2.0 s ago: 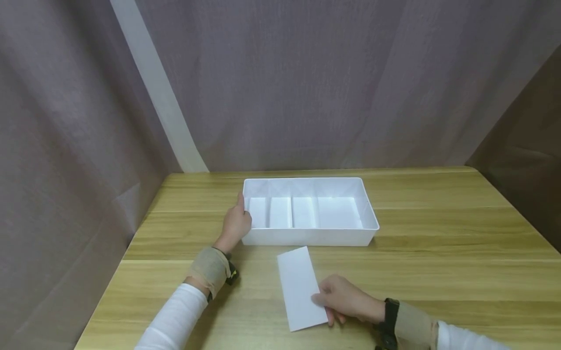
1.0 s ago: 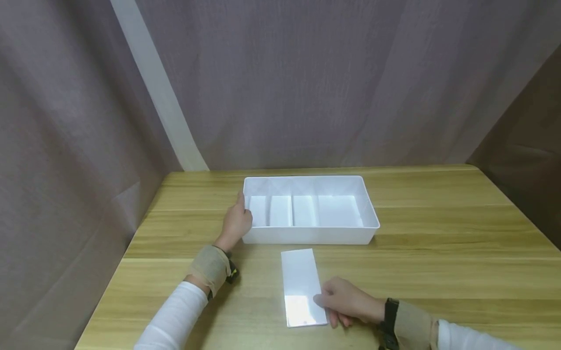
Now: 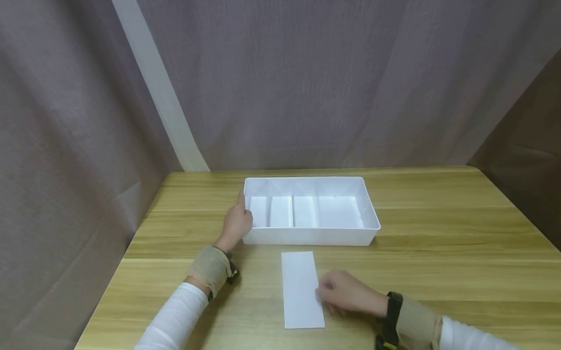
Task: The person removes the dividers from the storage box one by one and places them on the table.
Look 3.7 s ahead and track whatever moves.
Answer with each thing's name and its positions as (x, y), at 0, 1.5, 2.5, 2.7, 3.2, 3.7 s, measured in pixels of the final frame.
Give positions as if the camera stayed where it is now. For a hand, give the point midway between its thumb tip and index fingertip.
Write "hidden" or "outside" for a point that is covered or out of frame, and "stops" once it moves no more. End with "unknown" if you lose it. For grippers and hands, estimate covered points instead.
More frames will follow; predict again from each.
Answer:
right hand: (331, 296) (323, 247) (324, 234) (324, 232) (324, 224) unknown

